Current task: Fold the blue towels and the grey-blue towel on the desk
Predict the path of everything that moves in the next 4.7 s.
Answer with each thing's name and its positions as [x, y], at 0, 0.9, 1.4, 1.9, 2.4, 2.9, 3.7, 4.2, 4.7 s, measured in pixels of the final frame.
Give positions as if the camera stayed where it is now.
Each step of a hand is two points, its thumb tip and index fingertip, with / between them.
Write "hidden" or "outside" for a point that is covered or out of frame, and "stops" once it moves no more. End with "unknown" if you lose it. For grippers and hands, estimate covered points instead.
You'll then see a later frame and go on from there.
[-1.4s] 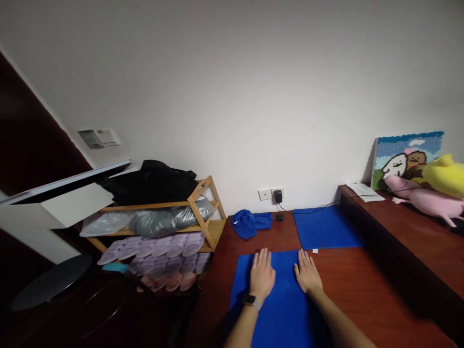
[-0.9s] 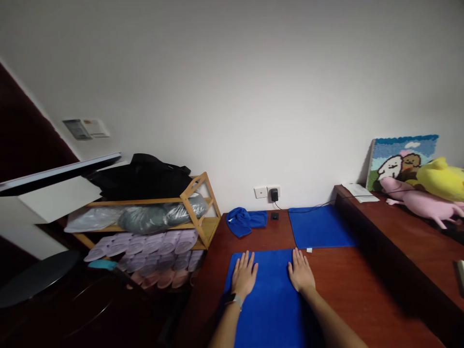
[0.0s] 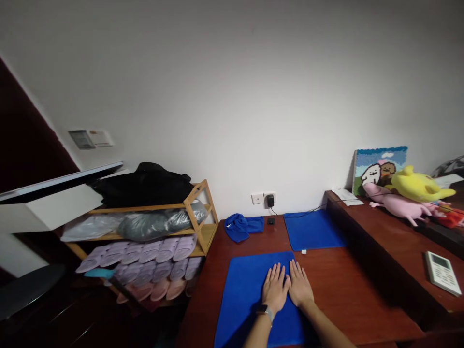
left hand: [287, 279]/[285, 265] [249, 298]/[245, 279] [283, 310]/[278, 288] [237, 319]/[229, 300] [260, 315]/[255, 293] [260, 331]/[255, 306] [236, 338]/[233, 314] [234, 340]/[233, 317] [281, 320]/[277, 297]
right hand: [288, 276]/[290, 262] [293, 299]/[297, 282] [294, 304]/[294, 285] [296, 310]/[298, 290] [296, 321]/[297, 300] [296, 319]/[296, 298] [296, 330]/[296, 307] stops

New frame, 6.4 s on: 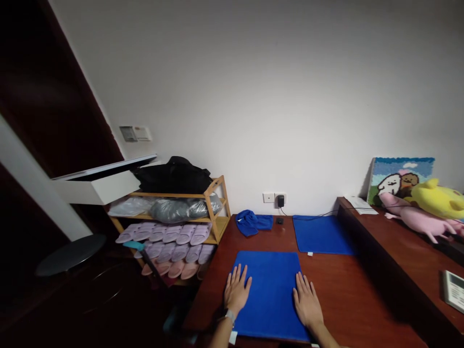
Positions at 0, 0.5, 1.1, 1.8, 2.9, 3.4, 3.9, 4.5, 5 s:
right hand: [294, 289]/[297, 275] [292, 264]/[294, 254] [291, 265]/[293, 255] [291, 265]/[294, 255] [291, 266]/[294, 255] [293, 291]/[297, 276] [293, 294]/[295, 279] [295, 298]/[299, 282] [295, 317]/[299, 298]

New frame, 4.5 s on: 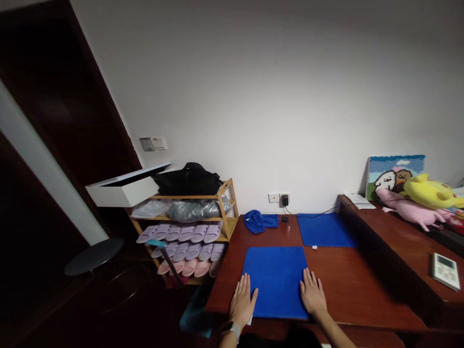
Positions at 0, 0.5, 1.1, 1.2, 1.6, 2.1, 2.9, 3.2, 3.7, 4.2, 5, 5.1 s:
left hand: [256, 290]/[249, 276] [279, 291]/[275, 272] [269, 301]/[263, 283] [258, 300]/[251, 283] [253, 302]/[247, 285] [287, 280]/[282, 264] [253, 279]/[247, 266] [253, 280]/[248, 265] [275, 269]/[270, 256] [262, 267]/[256, 256] [258, 268]/[253, 256] [258, 268]/[253, 256]
right hand: [302, 285]/[305, 272] [303, 301]/[306, 286] [304, 302]/[305, 286] [304, 303]/[304, 288] [302, 288]/[305, 276] [302, 286]/[304, 273] [300, 274]/[302, 263] [298, 267]/[301, 257] stops

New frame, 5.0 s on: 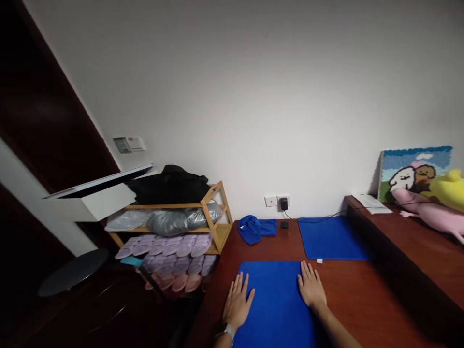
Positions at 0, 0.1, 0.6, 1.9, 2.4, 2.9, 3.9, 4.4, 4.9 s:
blue towel: [331, 238] [331, 238] [331, 238] [331, 237] [337, 250] [350, 290] [362, 320] [361, 314] [379, 346]
left hand: [253, 290]/[248, 274] [252, 290]/[247, 274] [290, 278]/[286, 263] [239, 290]/[240, 276] [238, 291]/[238, 277] [230, 293]/[229, 280] outside/[229, 333] unknown

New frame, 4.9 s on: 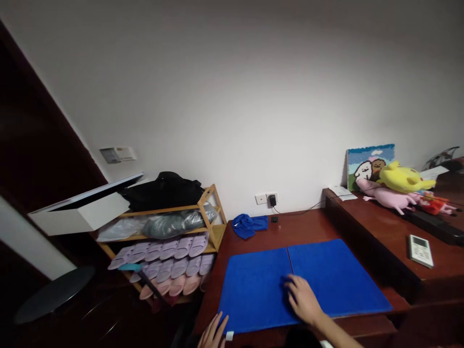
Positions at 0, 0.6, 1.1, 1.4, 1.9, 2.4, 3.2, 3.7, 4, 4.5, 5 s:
blue towel: [260, 286] [258, 289] [255, 293] [257, 322] outside outside [325, 232] [328, 268] [327, 271] stops
right hand: [290, 291]/[284, 282] [299, 327]/[289, 324] [300, 319]/[287, 312] [311, 296]/[299, 287] [389, 322]/[367, 302] outside [383, 236]/[373, 231] [387, 296]/[378, 289] [388, 305]/[380, 299] [381, 296]/[377, 295] [338, 249]/[335, 242]

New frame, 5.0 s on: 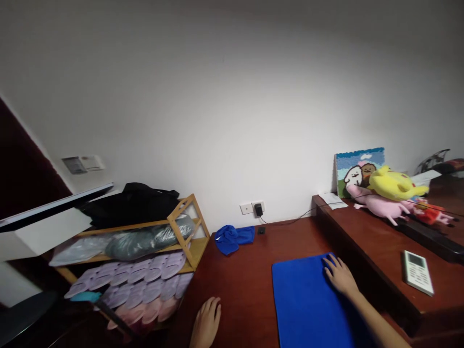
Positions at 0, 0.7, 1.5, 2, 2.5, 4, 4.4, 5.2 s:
blue towel: [313, 298] [320, 301] [304, 243] stops
blue towel: [231, 238] [231, 238] [231, 238] [231, 238] [231, 238] outside outside outside
left hand: [219, 307]/[222, 302] [216, 310]/[220, 302] [216, 312]/[219, 303] [216, 313]/[219, 304] [214, 317]/[219, 305] outside outside unknown
right hand: [328, 269]/[326, 260] [297, 317]/[295, 295] [287, 250]/[287, 241] [283, 244]/[283, 237] [226, 268]/[229, 258] outside outside outside

